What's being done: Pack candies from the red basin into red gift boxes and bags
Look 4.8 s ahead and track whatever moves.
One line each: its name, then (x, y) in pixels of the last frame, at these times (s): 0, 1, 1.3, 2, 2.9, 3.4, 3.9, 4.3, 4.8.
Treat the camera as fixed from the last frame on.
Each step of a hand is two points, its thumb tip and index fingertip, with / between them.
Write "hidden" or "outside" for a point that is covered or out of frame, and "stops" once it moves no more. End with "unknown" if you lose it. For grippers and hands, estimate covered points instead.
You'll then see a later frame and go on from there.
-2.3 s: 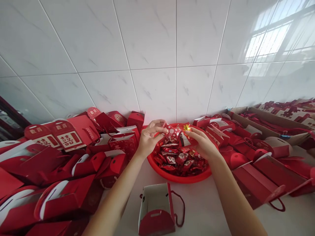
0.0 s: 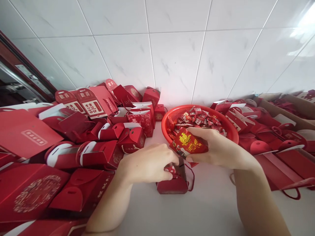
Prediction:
red snack packet with gold lettering: (190, 143) (195, 181) (200, 176) (219, 130) (218, 122) (216, 122) (216, 122) (217, 122) (219, 120)
right hand: (186, 155)/(183, 143) (206, 191)/(192, 187) (208, 188)/(195, 175) (216, 141)/(220, 136) (210, 131)/(215, 127) (208, 130)/(215, 127) (209, 129)/(211, 124) (211, 129)/(214, 125) (214, 127)/(216, 122)

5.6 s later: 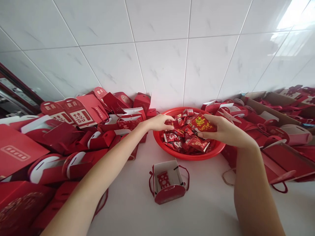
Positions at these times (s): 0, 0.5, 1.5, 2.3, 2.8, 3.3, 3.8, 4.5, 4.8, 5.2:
small red gift box with cord handles: (168, 182) (168, 182) (170, 180) (168, 185) (166, 185) (180, 196) (180, 187) (185, 189) (189, 190) (187, 197)
red snack packet with gold lettering: (201, 124) (201, 124) (191, 134) (178, 169) (169, 178) (187, 187) (185, 176) (192, 169) (192, 170) (186, 182)
left hand: (173, 129)/(173, 123) (174, 141)/(168, 138) (164, 190)/(169, 175) (156, 201)/(169, 162) (151, 189)/(173, 158) (160, 190)/(183, 160) (163, 185)/(179, 173) (171, 182)/(184, 170) (190, 209)/(187, 170) (190, 218)/(185, 183)
right hand: (196, 133)/(204, 130) (196, 133)/(200, 129) (185, 148)/(183, 139) (181, 169)/(175, 166) (173, 179)/(170, 184) (190, 189)/(188, 198) (189, 180)/(190, 191) (190, 170)/(191, 179) (190, 171)/(193, 180) (191, 188)/(188, 199)

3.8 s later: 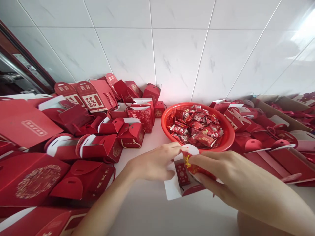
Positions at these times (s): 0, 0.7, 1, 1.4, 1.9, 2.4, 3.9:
small red gift box with cord handles: (186, 176) (190, 178) (194, 180) (191, 186) (191, 182) (190, 182) (182, 174)
red snack packet with gold lettering: (194, 166) (200, 160) (200, 161) (193, 171) (189, 179) (188, 178) (185, 168)
left hand: (171, 172)/(186, 163) (178, 170)/(191, 161) (196, 195)/(193, 162) (195, 203)/(190, 172) (190, 201)/(193, 161) (193, 200)/(192, 163) (182, 132)/(182, 125)
right hand: (199, 168)/(199, 179) (199, 161)/(199, 169) (199, 161)/(201, 170) (198, 177)/(195, 187) (201, 175)/(194, 185) (198, 181)/(200, 190) (196, 120)/(193, 124)

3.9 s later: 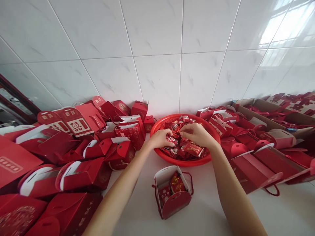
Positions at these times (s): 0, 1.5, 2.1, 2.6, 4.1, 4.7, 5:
small red gift box with cord handles: (172, 193) (172, 193) (172, 193) (172, 193) (179, 199) (176, 205) (175, 204)
left hand: (172, 145)/(171, 137) (165, 146)/(167, 144) (172, 136)/(173, 134) (167, 146)/(174, 139) (176, 204)/(175, 193) unknown
right hand: (182, 133)/(179, 136) (184, 127)/(185, 125) (183, 129)/(184, 126) (183, 134)/(182, 131) (180, 184)/(178, 176) (184, 177)/(179, 180) (184, 177)/(178, 181)

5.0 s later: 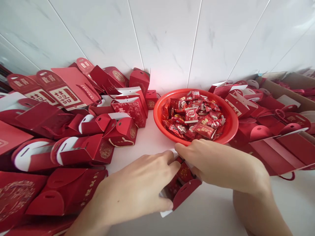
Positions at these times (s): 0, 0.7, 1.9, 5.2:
small red gift box with cord handles: (181, 184) (176, 185) (179, 176) (176, 169)
red candy packet with round emblem: (204, 130) (204, 130) (194, 131) (167, 172)
left hand: (171, 198)/(180, 177) (162, 168)/(172, 171) (160, 164)/(182, 160) (161, 164)/(176, 157)
right hand: (193, 159)/(186, 162) (199, 195)/(185, 194) (198, 135)/(190, 134) (187, 152)/(182, 162)

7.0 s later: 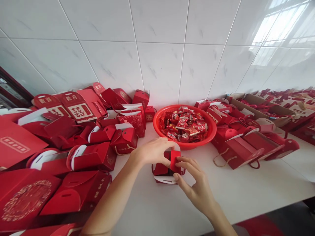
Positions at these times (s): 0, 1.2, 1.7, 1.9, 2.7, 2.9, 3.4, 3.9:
small red gift box with cord handles: (167, 168) (166, 167) (167, 167) (167, 168) (171, 173) stops
left hand: (171, 165)/(177, 155) (161, 160)/(172, 159) (164, 162)/(173, 159) (164, 162)/(173, 160) (161, 169)/(167, 164) (166, 167)/(166, 166) (171, 172)/(168, 158) (171, 173)/(168, 156)
right hand: (175, 173)/(174, 167) (176, 175)/(173, 172) (177, 175)/(174, 173) (177, 174)/(174, 173) (181, 170)/(179, 166) (181, 168)/(180, 163) (185, 163)/(181, 154) (194, 158)/(190, 153)

